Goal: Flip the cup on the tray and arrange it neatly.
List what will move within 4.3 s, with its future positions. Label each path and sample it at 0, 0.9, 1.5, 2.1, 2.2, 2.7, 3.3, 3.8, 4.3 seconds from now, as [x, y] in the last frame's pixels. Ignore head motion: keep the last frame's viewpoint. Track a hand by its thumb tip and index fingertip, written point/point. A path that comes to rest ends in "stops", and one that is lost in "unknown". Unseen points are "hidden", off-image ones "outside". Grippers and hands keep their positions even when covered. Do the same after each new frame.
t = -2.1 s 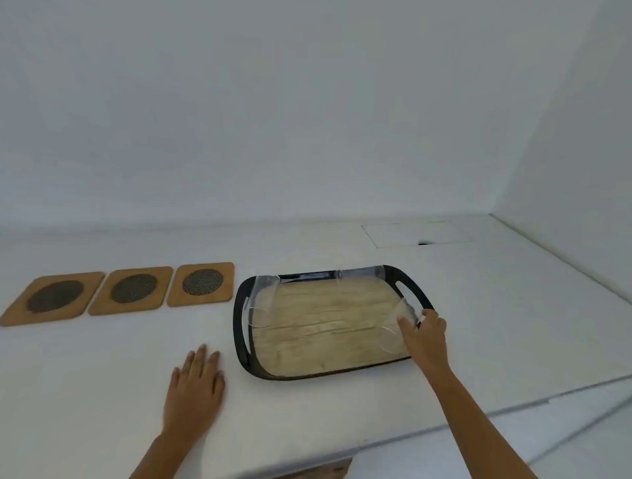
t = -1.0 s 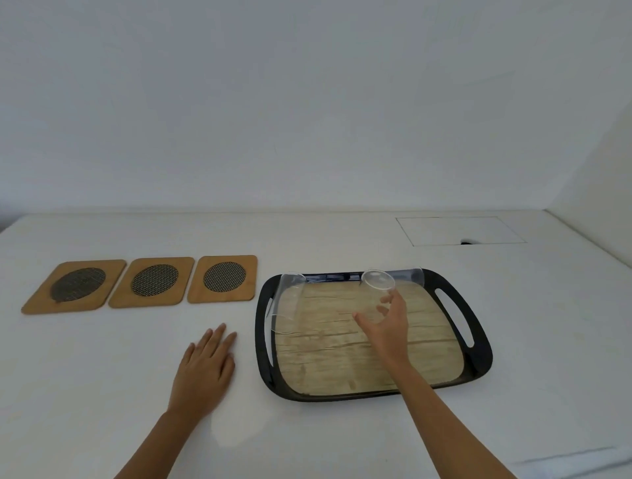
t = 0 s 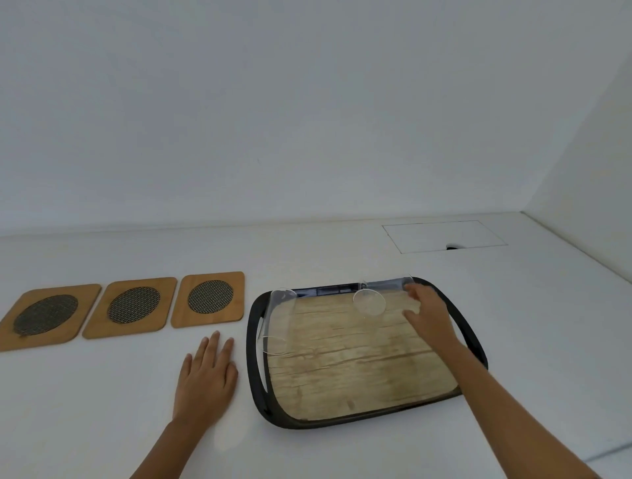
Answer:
clear plastic cup: [392, 288] [401, 277] [423, 303] stops
clear plastic cup: [278, 321] [278, 321] [278, 321] [278, 321] [278, 321] [286, 309] [299, 303] [298, 315] [294, 315]
left hand: [231, 363]/[228, 340] [233, 362]/[227, 333] [233, 362]/[228, 333] [231, 355]/[227, 338] [231, 333]/[230, 327] [299, 317]/[275, 297] [321, 317]/[285, 279] [318, 333]/[284, 294] [253, 326]/[238, 308]
right hand: [406, 314]/[404, 287] [395, 298]/[411, 272] [398, 310]/[425, 300] [400, 334]/[450, 320] [396, 350]/[427, 333] [384, 368]/[396, 363] [384, 367]/[394, 362] [385, 366]/[395, 362] [385, 361]/[400, 353]

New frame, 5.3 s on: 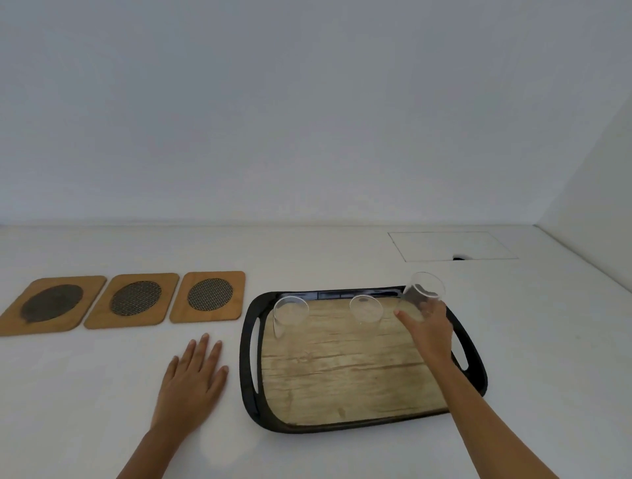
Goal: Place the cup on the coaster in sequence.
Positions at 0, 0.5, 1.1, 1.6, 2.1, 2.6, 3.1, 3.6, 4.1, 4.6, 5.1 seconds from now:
clear plastic cup: [420, 295] [343, 232] [105, 302] [29, 295] [36, 280] [41, 280] stops
clear plastic cup: [291, 318] [291, 318] [291, 318] [291, 318] [291, 318] [291, 318] [291, 318] [291, 318] [293, 320] [150, 276] [122, 285]
left hand: [223, 369]/[214, 338] [230, 369]/[226, 346] [105, 321]/[96, 285] [39, 301]/[26, 282] [46, 280]/[26, 270] [49, 280]/[19, 261] [65, 351]/[69, 330] [53, 370]/[74, 353] [48, 371]/[71, 353] [37, 376]/[65, 353] [44, 376]/[63, 350]
right hand: [396, 312]/[422, 302] [310, 251]/[338, 230] [97, 335]/[112, 304] [98, 367]/[123, 343] [106, 363]/[120, 349] [106, 362]/[120, 348] [128, 334]/[136, 318] [260, 299]/[288, 293] [273, 312]/[286, 295] [133, 267]/[144, 245] [101, 280]/[108, 258]

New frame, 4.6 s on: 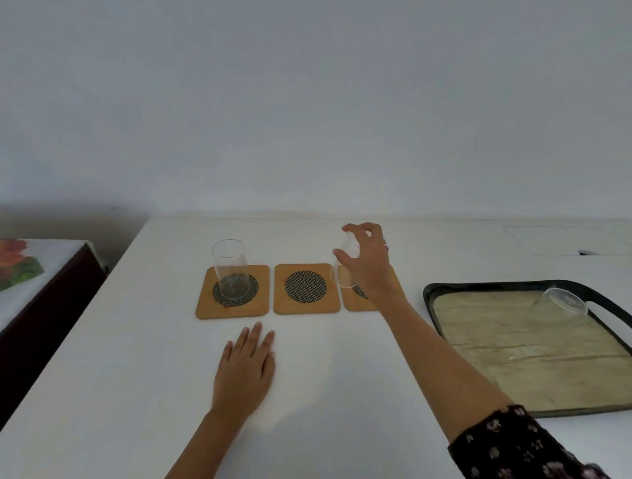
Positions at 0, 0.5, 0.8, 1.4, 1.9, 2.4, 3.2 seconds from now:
clear plastic cup: [555, 309] [555, 309] [555, 309] [555, 309] [549, 306] [544, 302] [377, 265]
clear plastic cup: [348, 263] [303, 271] [302, 271] [306, 267] stops
left hand: [269, 354]/[269, 333] [267, 354]/[267, 331] [267, 353]/[267, 330] [281, 354]/[272, 342] [337, 351]/[321, 338] [337, 350]/[322, 339] [332, 345]/[322, 329]
right hand: [335, 254]/[342, 234] [290, 266]/[291, 246] [288, 269]/[290, 244] [376, 261]/[384, 242] [534, 281]/[548, 274] [528, 302]/[542, 286] [368, 262]/[371, 239]

